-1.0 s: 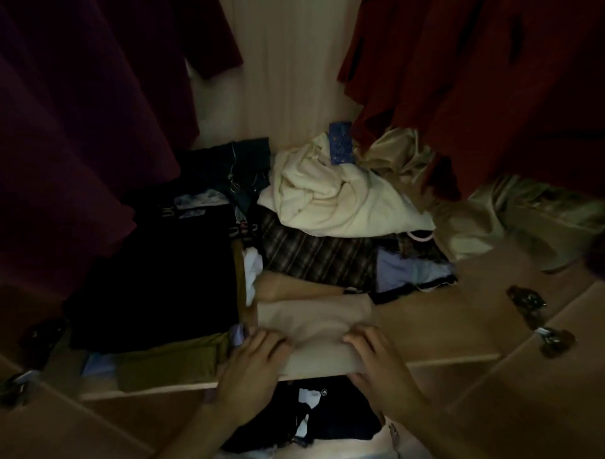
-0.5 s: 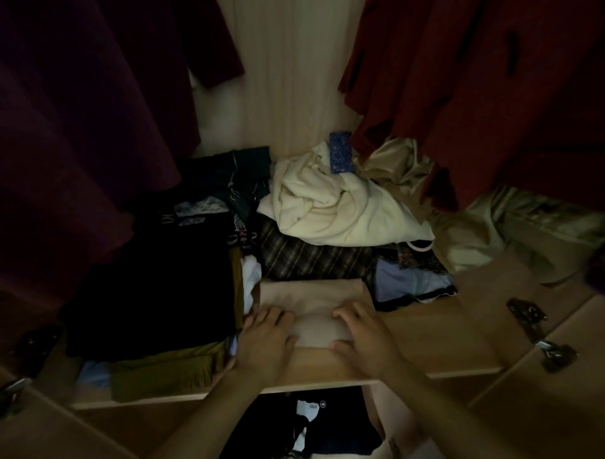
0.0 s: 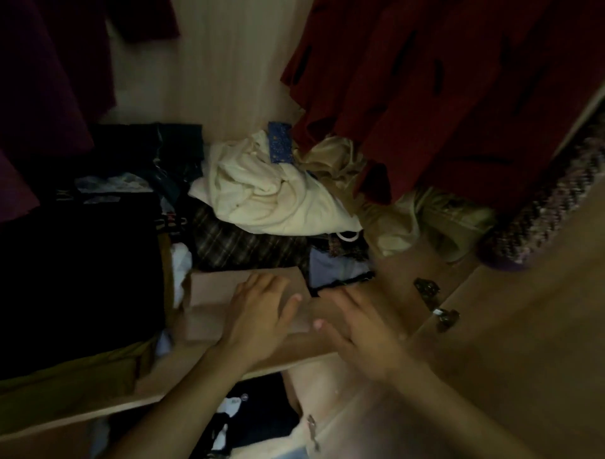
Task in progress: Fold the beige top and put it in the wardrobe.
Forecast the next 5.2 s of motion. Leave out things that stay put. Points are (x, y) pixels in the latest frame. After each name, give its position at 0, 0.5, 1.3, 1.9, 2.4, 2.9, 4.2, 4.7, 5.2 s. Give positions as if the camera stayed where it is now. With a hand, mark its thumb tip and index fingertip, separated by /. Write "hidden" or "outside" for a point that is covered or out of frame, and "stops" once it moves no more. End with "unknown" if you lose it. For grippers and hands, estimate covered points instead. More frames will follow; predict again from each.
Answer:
light wood wardrobe door with metal handle: (529, 341) (529, 341) (529, 341) outside outside (539, 229) (420, 135) (371, 164) (371, 164)
left hand: (296, 294)/(286, 298) (469, 356)/(448, 343) outside outside outside outside (327, 327)/(297, 234) (290, 422)/(249, 301) unknown
right hand: (317, 318)/(320, 295) (500, 389)/(494, 351) outside outside unknown

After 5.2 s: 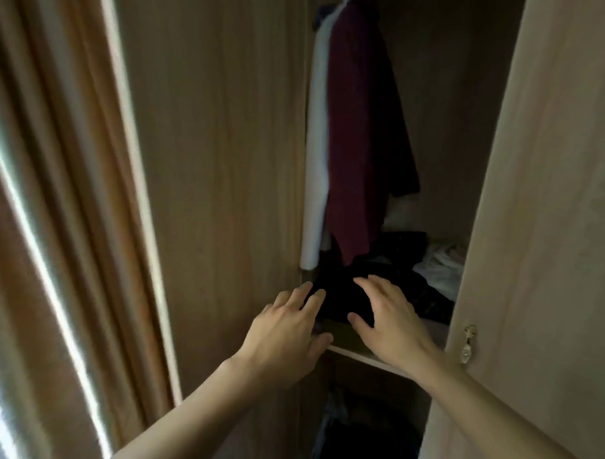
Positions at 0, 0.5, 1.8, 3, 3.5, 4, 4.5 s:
light wood wardrobe door with metal handle: (539, 246) (539, 246) (539, 246) (539, 246) (539, 246) outside outside
light wood wardrobe door with metal handle: (227, 208) (251, 213) (316, 221) (367, 209) (367, 198) stops
left hand: (333, 329)/(325, 281) (200, 332)/(200, 274) (303, 322)/(312, 278) (437, 306)/(433, 262) (442, 298)/(442, 256) (437, 293)/(443, 249) (437, 290)/(443, 247)
right hand: (348, 310)/(356, 274) (237, 357)/(253, 309) (316, 385)/(331, 312) (436, 305)/(454, 268) (455, 282)/(496, 243) (461, 279)/(513, 240) (477, 279)/(513, 239)

